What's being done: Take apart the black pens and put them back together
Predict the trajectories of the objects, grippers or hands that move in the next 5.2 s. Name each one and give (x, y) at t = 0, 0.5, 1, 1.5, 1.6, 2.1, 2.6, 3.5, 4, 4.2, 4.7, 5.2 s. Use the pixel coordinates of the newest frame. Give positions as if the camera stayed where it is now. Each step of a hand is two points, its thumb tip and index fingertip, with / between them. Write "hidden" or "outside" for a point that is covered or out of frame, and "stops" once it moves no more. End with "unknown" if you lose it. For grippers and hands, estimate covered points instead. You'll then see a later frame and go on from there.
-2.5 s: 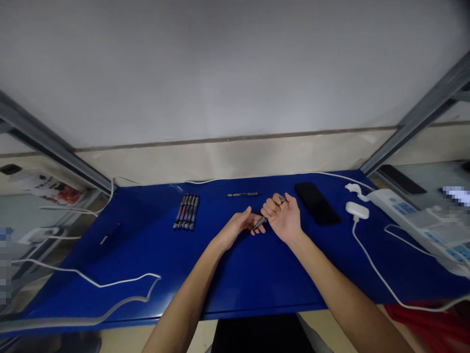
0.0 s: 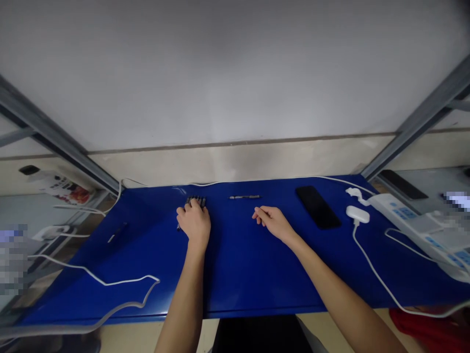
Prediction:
black pen: (245, 197) (243, 198) (249, 212) (250, 214) (251, 214) (252, 211) (252, 211) (251, 212) (253, 212) (251, 210) (232, 205) (237, 208)
black pen barrel: hidden hidden hidden hidden hidden hidden hidden hidden hidden (264, 209) (276, 199) (266, 210)
left hand: (203, 208)/(198, 204) (226, 205)/(222, 197) (243, 213)/(244, 211) (249, 214)/(250, 214) (249, 214)/(251, 214) (246, 212)/(248, 214) (250, 215)/(250, 218) (248, 213)/(249, 217) (250, 214)/(250, 217) (248, 212)/(247, 215) (231, 203)/(230, 216) (238, 204)/(233, 217)
right hand: (256, 208)/(254, 220) (257, 210)/(253, 201) (256, 213)/(253, 212) (253, 217)/(251, 217) (255, 215)/(251, 215) (254, 214)/(254, 209) (256, 210)/(253, 207) (255, 214)/(253, 201) (258, 210)/(255, 204) (258, 211)/(256, 206) (271, 197)/(273, 197) (259, 211)/(257, 206)

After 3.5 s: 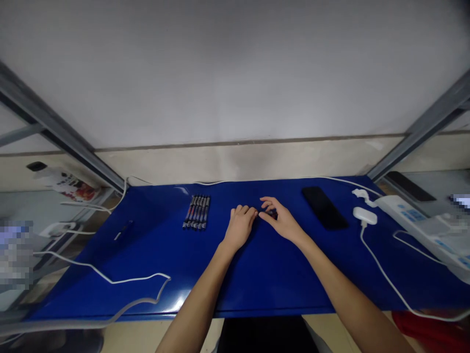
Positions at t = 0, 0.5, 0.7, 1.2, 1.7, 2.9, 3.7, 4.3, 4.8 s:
black pen: (259, 212) (261, 212) (260, 210) (239, 205) (245, 207) stops
black pen barrel: hidden hidden (271, 209) (284, 199) (273, 210) (284, 201) (288, 202) (280, 203) (278, 202)
left hand: (256, 213)/(256, 217) (258, 214)/(257, 217) (256, 212)/(254, 215) (238, 203)/(237, 215) (246, 203)/(240, 217) (247, 204)/(242, 218) (245, 203)/(237, 218) stops
right hand: (262, 214)/(260, 201) (265, 210)/(262, 204) (266, 211)/(264, 206) (279, 197)/(281, 197) (266, 211)/(264, 206) (271, 202)/(271, 213) (267, 206)/(269, 215) (270, 204)/(270, 213) (269, 205)/(267, 210)

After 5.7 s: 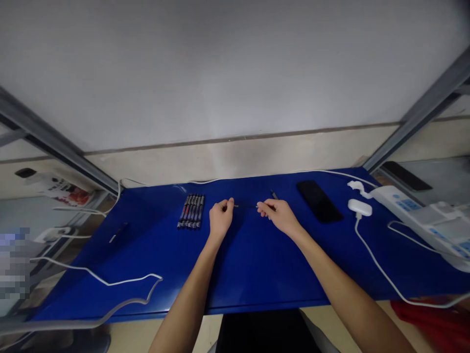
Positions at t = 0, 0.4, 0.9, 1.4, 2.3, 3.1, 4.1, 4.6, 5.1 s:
black pen: (234, 206) (235, 206) (236, 206) (244, 209) (240, 206) (247, 205) (255, 212) (254, 210) (249, 203)
black pen barrel: (274, 197) (272, 197) (271, 199) (270, 202) (262, 200) (263, 200) hidden hidden hidden
left hand: (232, 199)/(225, 213) (234, 199)/(226, 214) (234, 200)/(228, 215) (241, 203)/(238, 215) (235, 201)/(233, 213) (243, 203)/(241, 211) (256, 213)/(256, 209) (253, 212)/(256, 208) (244, 203)/(245, 200)
right hand: (259, 204)/(260, 213) (261, 202)/(262, 213) (259, 203)/(259, 208) (261, 201)/(261, 202) (265, 198)/(262, 197) (264, 200)/(261, 197) (258, 205)/(264, 218) (258, 206)/(266, 218) (254, 207)/(254, 202)

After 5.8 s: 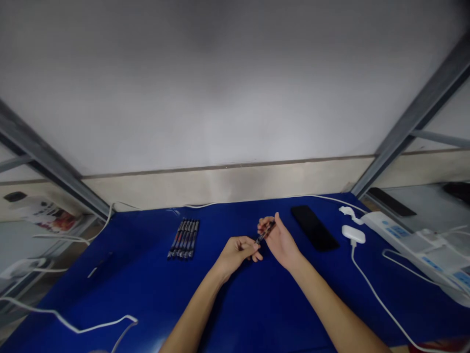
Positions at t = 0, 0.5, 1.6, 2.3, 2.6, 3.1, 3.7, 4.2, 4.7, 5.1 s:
left hand: (260, 243)/(259, 249) (248, 229)/(263, 246) (242, 227)/(262, 245) (242, 227)/(263, 244) (242, 228)/(263, 245) (242, 228)/(263, 245) (243, 228)/(263, 244) (243, 228)/(263, 244) (243, 228)/(262, 245) (249, 232)/(262, 244)
right hand: (277, 211)/(267, 223) (278, 216)/(279, 231) stops

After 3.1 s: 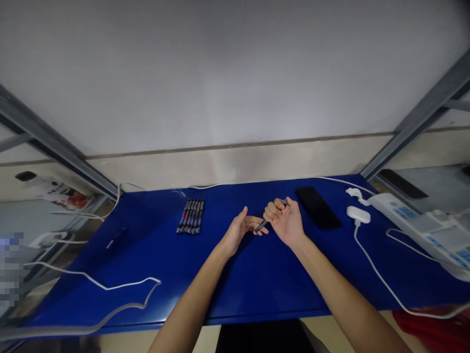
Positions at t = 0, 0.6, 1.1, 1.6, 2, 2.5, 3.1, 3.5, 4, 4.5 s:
black pen: (267, 220) (267, 220) (267, 220) (268, 219) (268, 217) (240, 210) (213, 205) (205, 206) hidden hidden
bunch of black pens: (189, 217) (189, 217) (189, 217) (189, 217) (189, 217) (189, 217) (189, 217) (193, 214) (241, 212) (250, 214)
left hand: (247, 207)/(267, 223) (248, 207)/(267, 223) (248, 208)/(267, 223) (248, 207)/(266, 223) (254, 211)/(267, 223) (232, 201)/(235, 201) (214, 206)/(210, 207) (206, 207)/(185, 205) (249, 216)/(241, 200) (252, 218)/(256, 202)
right hand: (284, 196)/(285, 209) (285, 197)/(286, 209) (285, 197)/(286, 210) (286, 196)/(287, 211) (287, 194)/(285, 209) (250, 218)/(254, 232) (249, 220)/(252, 233) (251, 218)/(254, 232) (264, 203)/(263, 216) (269, 200)/(270, 195)

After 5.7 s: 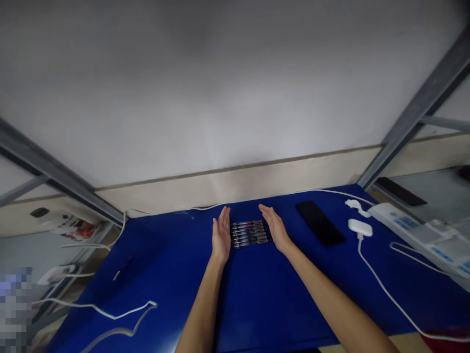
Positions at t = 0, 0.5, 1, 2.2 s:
left hand: (215, 219)/(226, 207) (244, 230)/(243, 216) (251, 237)/(250, 222) (240, 233)/(236, 218)
right hand: (272, 210)/(260, 206) (269, 211)/(259, 209) (269, 213)/(259, 211) (309, 221)/(329, 211)

